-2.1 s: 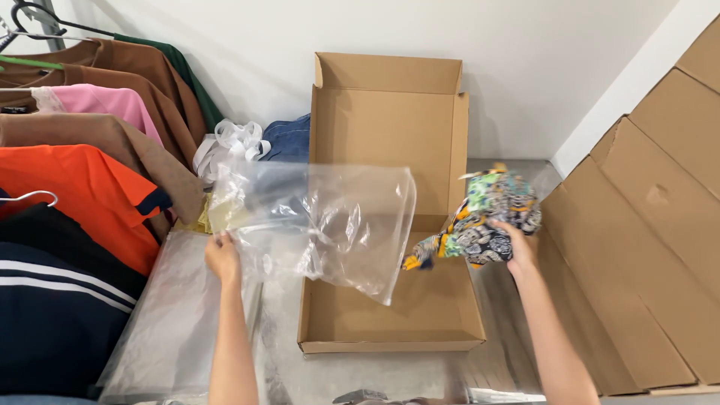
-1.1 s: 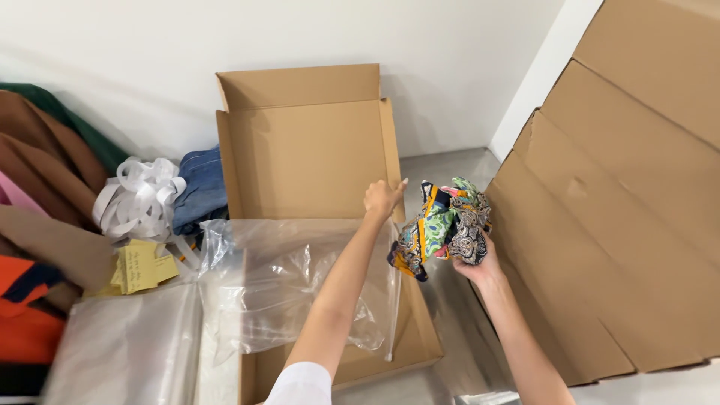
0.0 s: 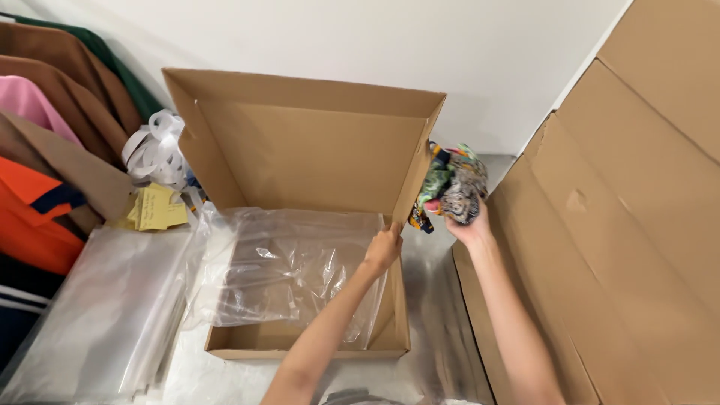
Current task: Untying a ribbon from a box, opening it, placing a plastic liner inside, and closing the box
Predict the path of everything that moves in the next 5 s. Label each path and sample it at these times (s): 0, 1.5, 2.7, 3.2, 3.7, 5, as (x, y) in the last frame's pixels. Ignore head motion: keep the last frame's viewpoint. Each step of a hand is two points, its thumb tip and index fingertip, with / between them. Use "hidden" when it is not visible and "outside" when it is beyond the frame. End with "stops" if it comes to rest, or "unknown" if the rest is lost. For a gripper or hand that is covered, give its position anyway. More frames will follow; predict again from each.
colorful patterned scarf: (452, 186) (382, 86) (430, 164) stops
brown cardboard box with hinged lid: (306, 219) (297, 211) (291, 210) (289, 210) (285, 215) (299, 204)
left hand: (398, 237)/(397, 233) (385, 173)/(378, 180) (387, 171)/(382, 177) (390, 167)/(385, 174) (388, 168)/(381, 173) (296, 252)/(291, 241)
right hand: (470, 183)/(459, 189) (413, 93)/(387, 103) (398, 169)/(407, 156) (416, 176)/(423, 164) (446, 162)/(447, 152) (368, 219)/(366, 210)

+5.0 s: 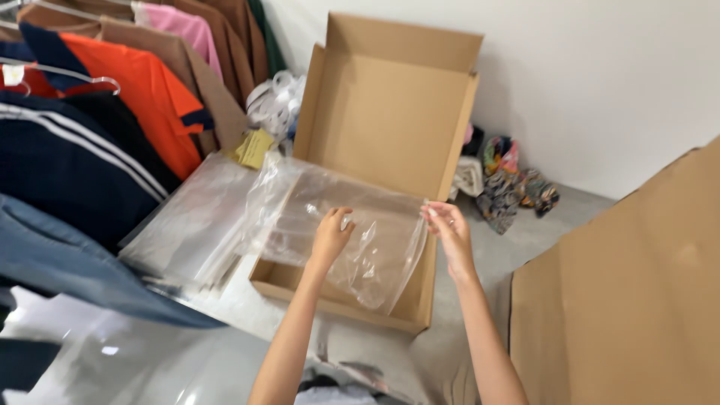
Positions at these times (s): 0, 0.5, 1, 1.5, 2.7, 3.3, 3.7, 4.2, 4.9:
clear plastic zip bag: (338, 231) (336, 229) (325, 229) (322, 222) (288, 238) (272, 218) (270, 211) (256, 209) (278, 214)
left hand: (353, 223)/(352, 212) (289, 228)/(287, 214) (260, 232)/(250, 234) (239, 207)/(244, 209) (190, 219)/(195, 219) (236, 224)/(247, 229) (305, 273)/(305, 292) (302, 262)/(298, 284) (324, 288)/(322, 306)
right hand: (430, 211)/(430, 203) (386, 275)/(413, 267) (398, 261)/(404, 261) (422, 278)/(428, 273) (422, 299)/(418, 300) (346, 282)/(342, 279) (312, 278)/(312, 273) (322, 279)/(312, 300) (336, 287)/(339, 289)

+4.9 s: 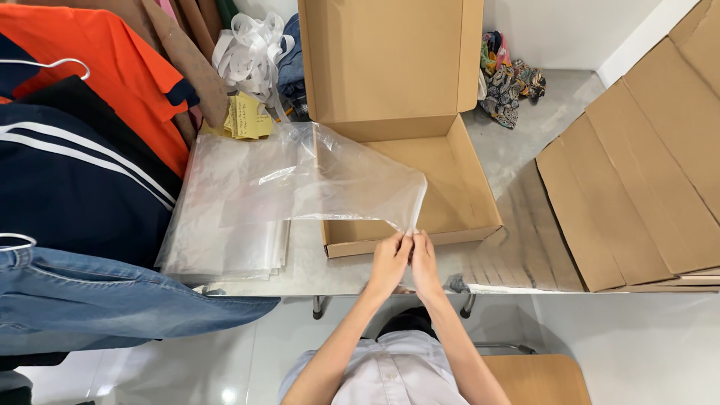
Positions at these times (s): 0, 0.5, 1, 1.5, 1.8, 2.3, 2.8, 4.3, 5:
clear plastic zip bag: (332, 180) (342, 175) (345, 176) (385, 189) (400, 201) (397, 199) (424, 205) (410, 211) (373, 182)
left hand: (411, 235)/(414, 252) (348, 218)/(338, 233) (383, 208)/(400, 212) (273, 222)/(279, 209) (266, 183)/(274, 189) (294, 177)/(288, 181) (305, 202)/(305, 199) (347, 159)/(345, 162) (284, 148)/(277, 118)
right hand: (412, 231)/(409, 233) (461, 179)/(455, 183) (431, 181)/(432, 175) (473, 201)/(472, 195) (490, 202)/(490, 196) (500, 172)/(499, 173) (521, 148)/(519, 145) (515, 190)/(508, 192) (450, 157)/(469, 122)

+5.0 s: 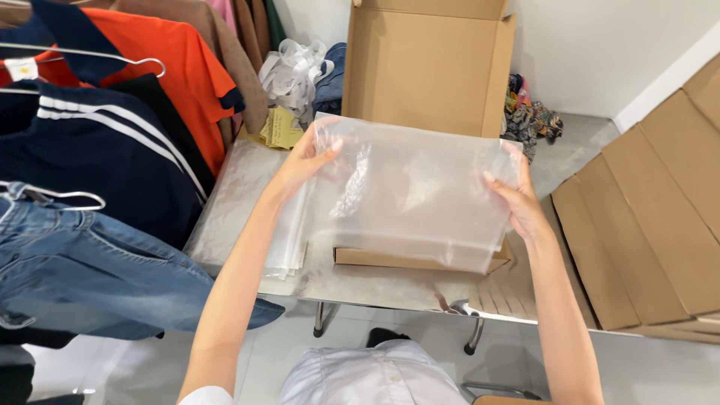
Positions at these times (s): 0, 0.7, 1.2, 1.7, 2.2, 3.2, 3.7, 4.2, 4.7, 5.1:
clear plastic zip bag: (414, 189) (308, 207) (245, 206) stops
left hand: (345, 146)/(340, 119) (230, 205)/(230, 208) (206, 246)/(198, 252) (249, 247)/(210, 266) (233, 252)/(213, 254) (274, 228)/(258, 221) (278, 226)/(259, 223) (277, 226)/(257, 226) (244, 224)/(223, 212) (245, 226)/(219, 216)
right hand: (490, 173)/(509, 143) (381, 171)/(378, 165) (315, 189)/(311, 163) (277, 208)/(266, 197) (288, 184)/(280, 179) (265, 218)/(256, 202) (264, 210)/(271, 179) (272, 206)/(279, 172) (236, 211)/(214, 192) (233, 222)/(218, 202)

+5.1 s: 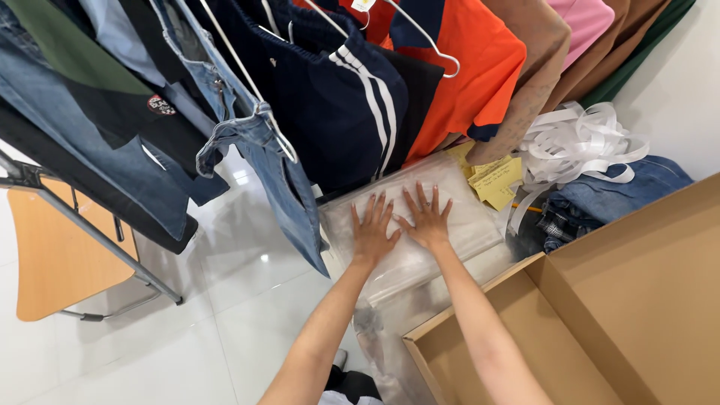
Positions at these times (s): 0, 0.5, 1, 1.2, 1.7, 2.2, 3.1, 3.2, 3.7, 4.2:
left hand: (400, 230)/(392, 203) (402, 233)/(393, 204) (401, 233)/(392, 206) (404, 220)/(402, 200) (398, 228)/(390, 203) (390, 239)/(372, 211) (403, 251)/(387, 228) (399, 251)/(384, 228) (404, 270)/(406, 249) (530, 246)/(523, 235)
right hand: (395, 217)/(403, 191) (394, 218)/(403, 191) (395, 220)/(401, 193) (406, 202)/(402, 182) (394, 219)/(402, 187) (419, 205)/(435, 178) (443, 222)/(468, 207) (444, 221)/(467, 205) (453, 259)/(468, 241) (615, 398)/(633, 374)

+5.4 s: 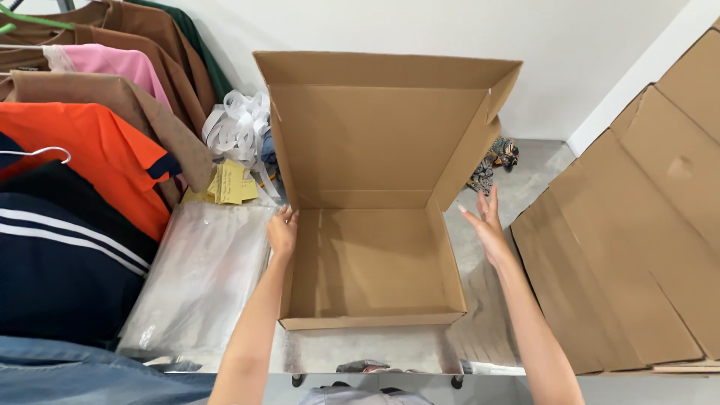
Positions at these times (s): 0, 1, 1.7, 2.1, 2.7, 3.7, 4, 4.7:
brown cardboard box with hinged lid: (374, 202) (367, 206) (361, 262) (369, 261) (370, 256) (371, 242) stops
left hand: (295, 211)/(293, 207) (299, 214)/(295, 212) (284, 217)/(278, 216) (299, 223)/(287, 212) (303, 232)/(288, 221) (305, 246)/(293, 243) (300, 251)/(294, 260) (297, 250)/(283, 272)
right hand: (460, 209)/(497, 185) (447, 197)/(453, 179) (437, 220)/(431, 210) (425, 231)/(432, 209) (428, 238)/(435, 217) (444, 255)/(457, 235) (441, 254)/(455, 245) (427, 238)/(449, 263)

